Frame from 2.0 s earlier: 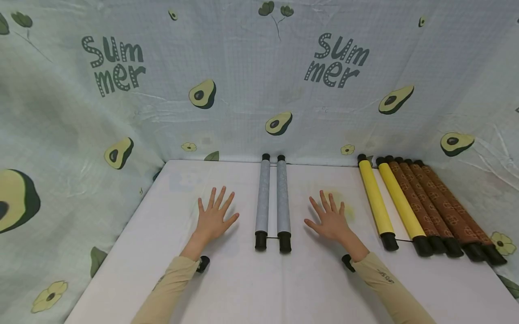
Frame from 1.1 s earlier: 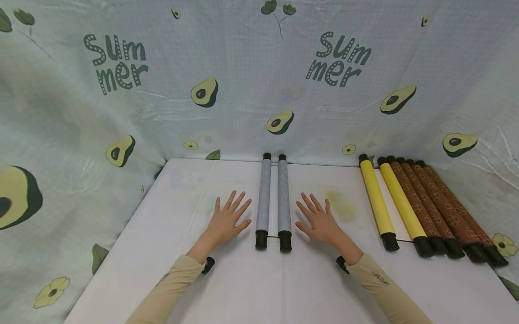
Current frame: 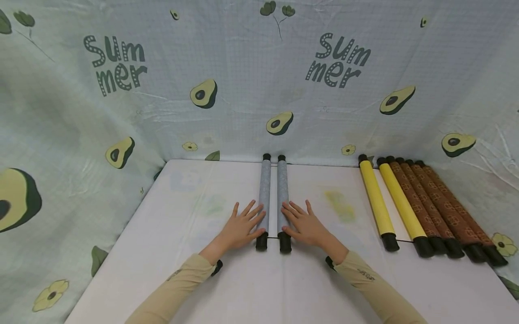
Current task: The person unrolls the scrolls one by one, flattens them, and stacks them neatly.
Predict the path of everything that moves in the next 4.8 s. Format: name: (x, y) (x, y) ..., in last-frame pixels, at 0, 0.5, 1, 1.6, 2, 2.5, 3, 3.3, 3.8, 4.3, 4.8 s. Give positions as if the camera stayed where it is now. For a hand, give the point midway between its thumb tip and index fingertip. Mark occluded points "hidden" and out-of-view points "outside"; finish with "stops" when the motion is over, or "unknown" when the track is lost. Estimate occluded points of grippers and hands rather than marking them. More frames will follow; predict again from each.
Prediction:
right hand: (279, 217) (275, 220) (275, 224) (278, 224) (279, 223) (281, 223) (282, 225) (283, 226) stops

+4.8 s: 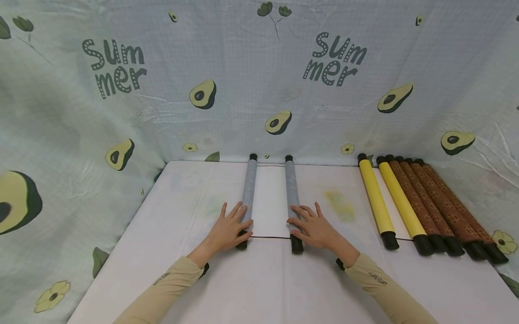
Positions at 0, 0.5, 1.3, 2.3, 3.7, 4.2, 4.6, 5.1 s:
left hand: (249, 227) (247, 226) (246, 227) (240, 228) (230, 229) (227, 229) (225, 228) (222, 229)
right hand: (286, 226) (290, 226) (293, 228) (295, 228) (301, 231) (303, 230) (306, 230) (309, 231)

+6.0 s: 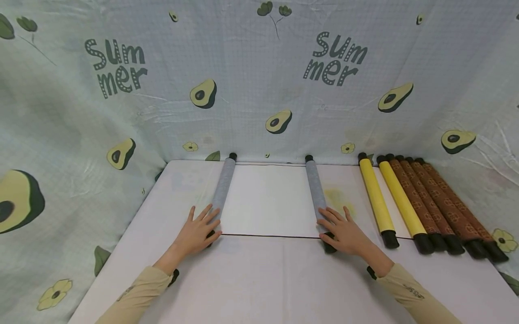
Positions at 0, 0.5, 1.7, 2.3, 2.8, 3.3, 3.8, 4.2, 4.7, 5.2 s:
left hand: (218, 227) (213, 226) (205, 226) (202, 227) (199, 229) (196, 229) (195, 228) (193, 230) stops
right hand: (315, 229) (317, 230) (322, 232) (322, 235) (326, 236) (328, 236) (330, 235) (333, 234) (339, 232) (344, 237)

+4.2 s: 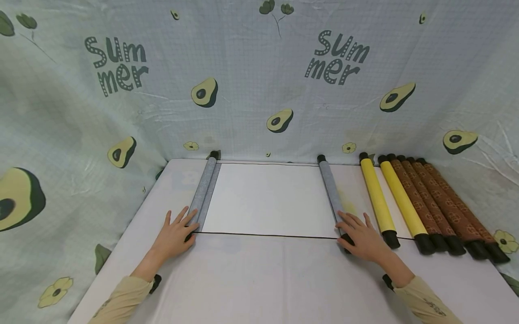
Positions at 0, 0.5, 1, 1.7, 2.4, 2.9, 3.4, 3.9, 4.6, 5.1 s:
right hand: (333, 233) (340, 232) (345, 237) (350, 239) (353, 238) (353, 237) (354, 232) (361, 226) (389, 226) (390, 224)

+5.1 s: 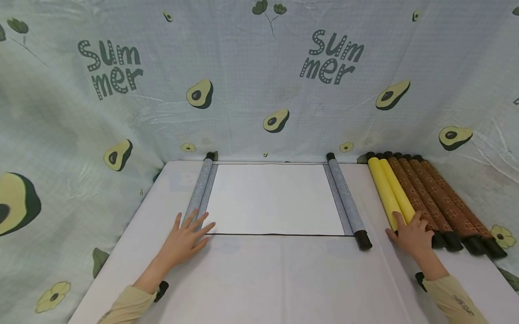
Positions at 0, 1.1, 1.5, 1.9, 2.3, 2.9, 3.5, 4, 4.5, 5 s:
yellow scroll: (393, 197) (391, 197) (390, 196) (391, 197) (386, 195) (371, 186) (355, 184) (338, 188) (320, 194) (305, 201)
left hand: (207, 231) (217, 235) (217, 236) (217, 236) (215, 236) (214, 235) (216, 237) (219, 237) (221, 239) (225, 238)
right hand: (387, 222) (387, 220) (384, 218) (385, 217) (382, 217) (372, 211) (358, 212) (343, 216) (328, 222) (312, 227)

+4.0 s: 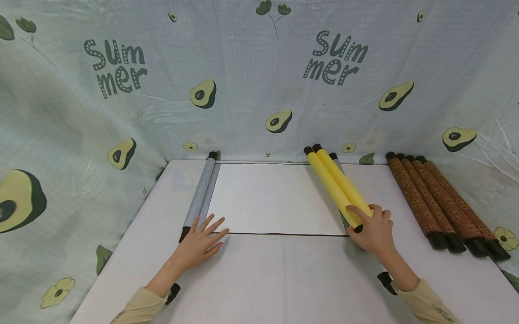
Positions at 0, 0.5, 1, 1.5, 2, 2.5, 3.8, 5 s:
yellow scroll: (341, 189) (323, 195) (308, 202) (297, 207) stops
left hand: (222, 237) (224, 238) (227, 238) (231, 237) (234, 237) (239, 237) (271, 209) (276, 205)
right hand: (346, 217) (331, 222) (314, 228) (304, 233) (302, 238) (302, 243) (295, 224) (297, 193)

